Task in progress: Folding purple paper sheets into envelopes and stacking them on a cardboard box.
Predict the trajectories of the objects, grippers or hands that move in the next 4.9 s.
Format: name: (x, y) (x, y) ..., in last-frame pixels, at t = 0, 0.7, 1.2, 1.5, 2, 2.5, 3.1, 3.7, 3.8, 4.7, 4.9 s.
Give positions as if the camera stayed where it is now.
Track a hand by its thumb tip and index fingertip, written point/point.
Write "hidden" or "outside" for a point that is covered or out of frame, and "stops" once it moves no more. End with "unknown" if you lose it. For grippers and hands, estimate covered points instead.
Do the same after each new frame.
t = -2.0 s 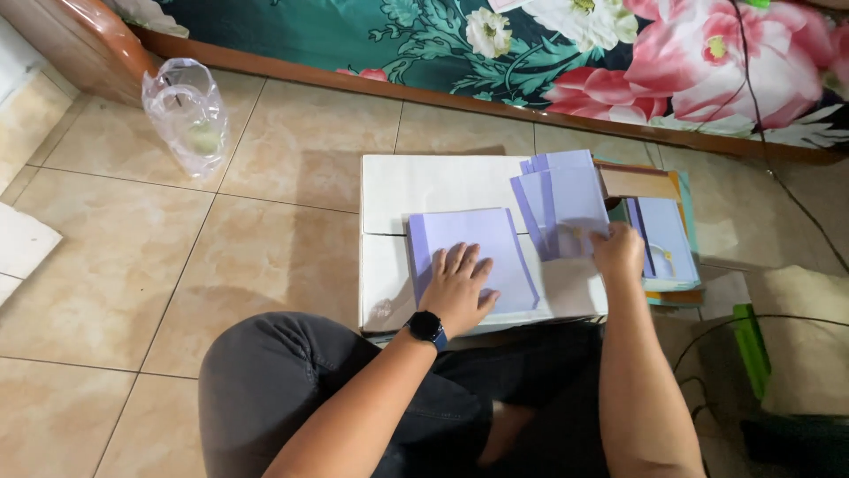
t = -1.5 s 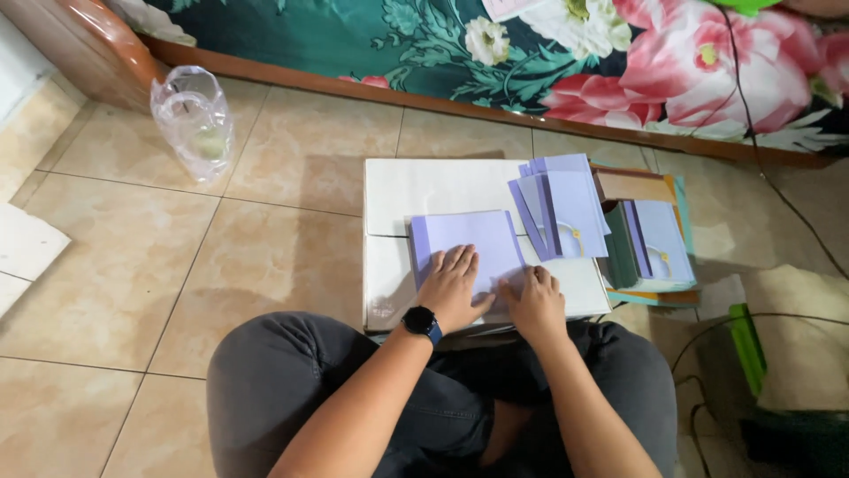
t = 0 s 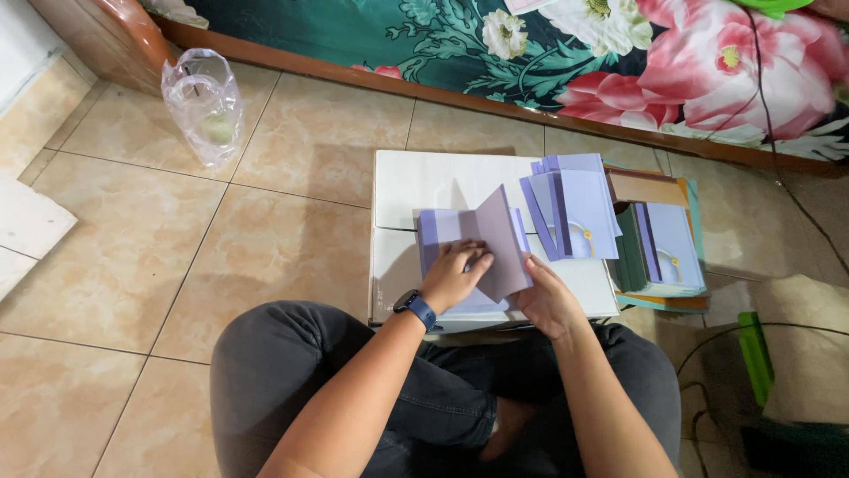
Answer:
purple paper envelope sheet: (491, 252) (493, 253) (455, 254) (451, 254) (445, 255) (450, 252) (449, 255) (455, 250) (452, 252) (456, 248) (455, 245)
left hand: (492, 255)/(484, 254) (493, 265)/(490, 265) (445, 248)/(448, 198) (468, 263)/(469, 235) (466, 266)/(463, 234) (469, 266)/(465, 233) (462, 267)/(458, 235) (464, 264)/(468, 232) (462, 262)/(466, 233) (470, 285)/(464, 287) (490, 281)/(489, 283)
right hand: (529, 261)/(516, 251) (528, 261)/(537, 244) (475, 300)/(476, 278) (481, 289)/(477, 271) (474, 244)/(465, 211) (501, 306)/(483, 289) (475, 292)/(472, 253) (477, 275)/(503, 255) (480, 275)/(504, 264) (496, 261)/(497, 268) (499, 266)/(496, 250)

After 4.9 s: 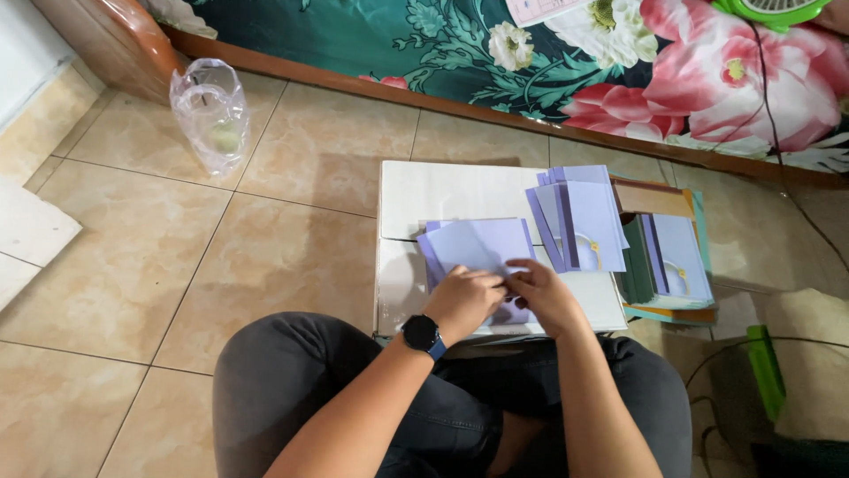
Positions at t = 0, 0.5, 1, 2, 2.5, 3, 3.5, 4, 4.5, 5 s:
purple paper envelope sheet: (467, 260) (597, 227) stops
purple paper envelope sheet: (515, 246) (515, 246) (515, 246) (500, 268) (457, 267) (460, 268) (479, 263) (500, 254) (541, 238) (506, 257)
left hand: (499, 295)/(498, 298) (499, 294)/(490, 263) (499, 304)/(490, 265) (501, 305)/(490, 267) (471, 275)/(472, 244) (470, 256)/(450, 223) (461, 251)/(437, 218) (464, 253)/(454, 244) (446, 245)/(437, 229) (479, 251)/(456, 236)
right hand: (508, 280)/(504, 264) (627, 255)/(637, 248) (520, 291)/(542, 285) (540, 280)/(540, 259) (491, 310)/(476, 291) (477, 301)/(498, 264) (501, 282)/(502, 260) (510, 270)/(510, 261) (557, 254)/(560, 256) (510, 277)/(520, 257)

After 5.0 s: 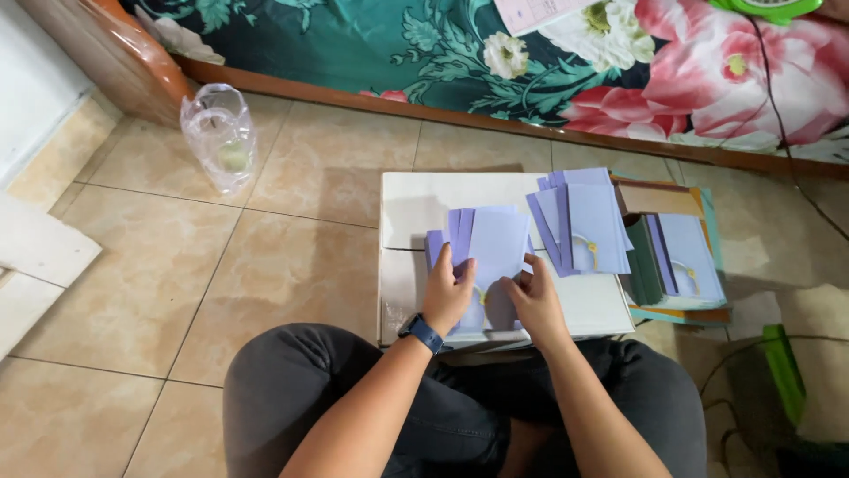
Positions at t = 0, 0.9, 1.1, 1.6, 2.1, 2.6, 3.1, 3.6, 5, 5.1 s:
purple paper envelope sheet: (497, 263) (587, 225) stops
purple paper envelope sheet: (464, 252) (564, 225) hidden hidden hidden hidden hidden hidden hidden hidden
purple paper envelope sheet: (484, 292) (484, 292) (484, 292) (484, 292) (478, 272) (474, 270) (449, 276) (448, 278) (467, 285) (469, 283)
left hand: (475, 258)/(453, 244) (500, 304)/(493, 267) (501, 307)/(492, 264) (500, 310)/(486, 265) (497, 307)/(485, 266) (467, 276)/(465, 256) (475, 286)/(473, 258) (471, 286)/(471, 254) (476, 288)/(467, 258) (478, 284)/(471, 256)
right hand: (508, 282)/(517, 261) (603, 235)/(611, 219) (548, 275)/(558, 268) (519, 292)/(538, 271) (529, 285)/(537, 262) (511, 284)/(487, 285) (492, 302)/(488, 283) (482, 271)/(475, 240) (496, 312)/(508, 316) (501, 305)/(509, 308)

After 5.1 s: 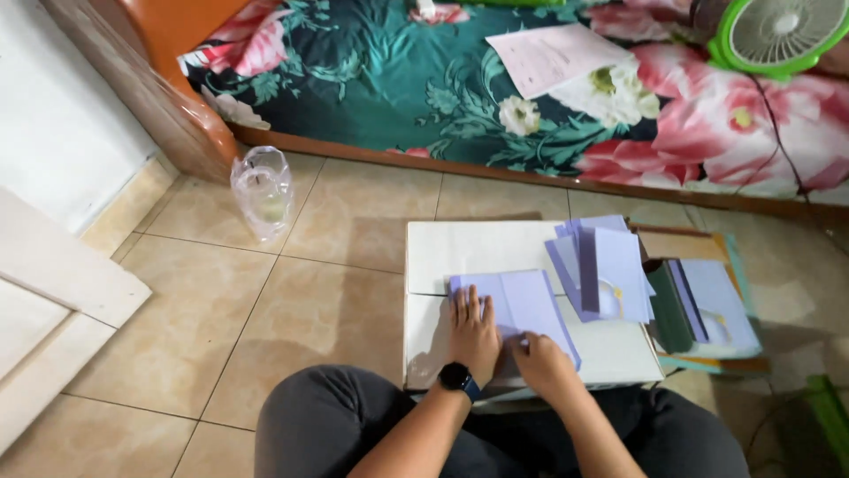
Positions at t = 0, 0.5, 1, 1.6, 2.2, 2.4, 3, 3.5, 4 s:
purple paper envelope sheet: (483, 323) (485, 316) (488, 316) (620, 267) (609, 274) stops
purple paper envelope sheet: (539, 312) (539, 312) (539, 312) (539, 312) (539, 312) (499, 313) (515, 305) (480, 315) (469, 313)
left hand: (493, 326)/(486, 299) (515, 377)/(516, 338) (513, 338)/(501, 344) (526, 347)/(517, 317) (517, 350)/(505, 314) (518, 352)/(505, 314) (515, 351)/(501, 328) (485, 312)/(486, 280) (490, 334)/(489, 302)
right hand: (516, 347)/(524, 350) (530, 333)/(533, 329) (525, 322)/(520, 340) (650, 293)/(655, 289) (538, 328)/(555, 324) (542, 329)/(555, 310) (549, 316)/(541, 310) (501, 354)/(500, 351) (511, 340)/(496, 319)

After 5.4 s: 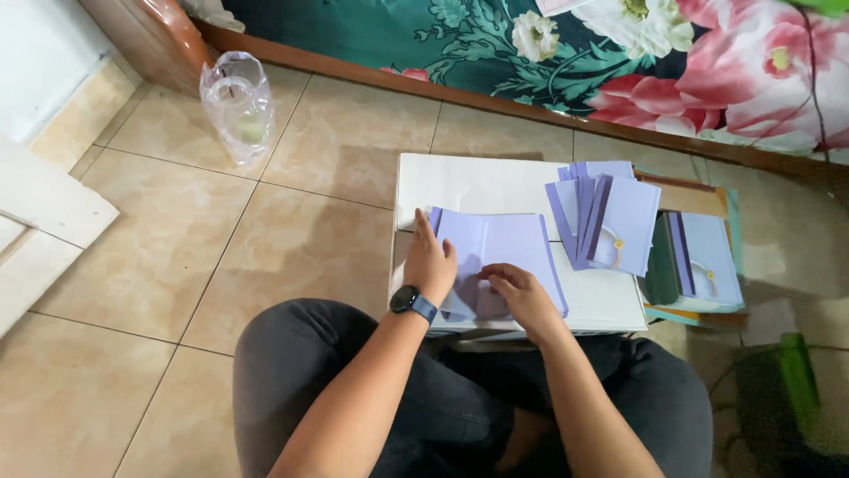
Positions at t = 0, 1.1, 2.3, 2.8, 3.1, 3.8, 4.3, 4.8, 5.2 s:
purple paper envelope sheet: (460, 259) (551, 235) (621, 231) stops
purple paper envelope sheet: hidden (459, 239) (594, 231) hidden hidden hidden hidden hidden hidden
purple paper envelope sheet: (523, 252) (523, 252) (523, 252) (523, 252) (523, 252) (505, 258) (495, 264) (498, 264) (486, 258)
left hand: (444, 246)/(416, 211) (435, 224)/(433, 224) (517, 303)/(508, 266) (513, 306)/(499, 260) (509, 305)/(497, 259) (515, 301)/(499, 258) (512, 303)/(498, 258) (506, 305)/(496, 259) (483, 248)/(491, 255)
right hand: (493, 277)/(482, 269) (563, 250)/(563, 252) (630, 243)/(661, 225) (536, 281)/(545, 269) (534, 285)/(551, 280) (545, 272)/(549, 259) (532, 276)/(537, 268) (534, 279)/(550, 263) (487, 305)/(490, 272)

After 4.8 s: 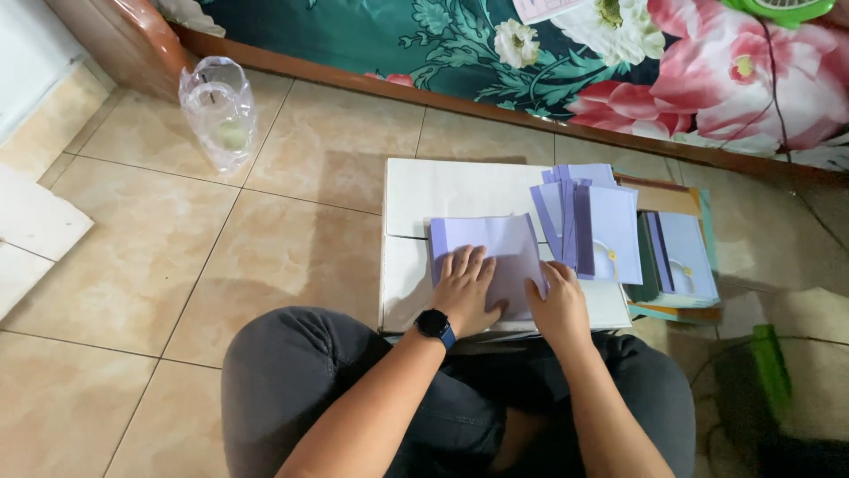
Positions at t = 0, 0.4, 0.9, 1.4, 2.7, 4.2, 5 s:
purple paper envelope sheet: (492, 266) (482, 260) (482, 256) (497, 248) (462, 261) (460, 264) (468, 259)
left hand: (500, 306)/(489, 261) (479, 250)/(484, 257) (472, 258)/(470, 269) (481, 257)/(477, 267) (457, 269)/(454, 257) (467, 273)/(459, 237) (440, 256)/(416, 229)
right hand: (527, 280)/(542, 265) (483, 306)/(486, 274) (479, 311)/(489, 276) (509, 282)/(523, 259) (483, 296)/(487, 266) (483, 335)/(491, 314) (475, 312)/(479, 292)

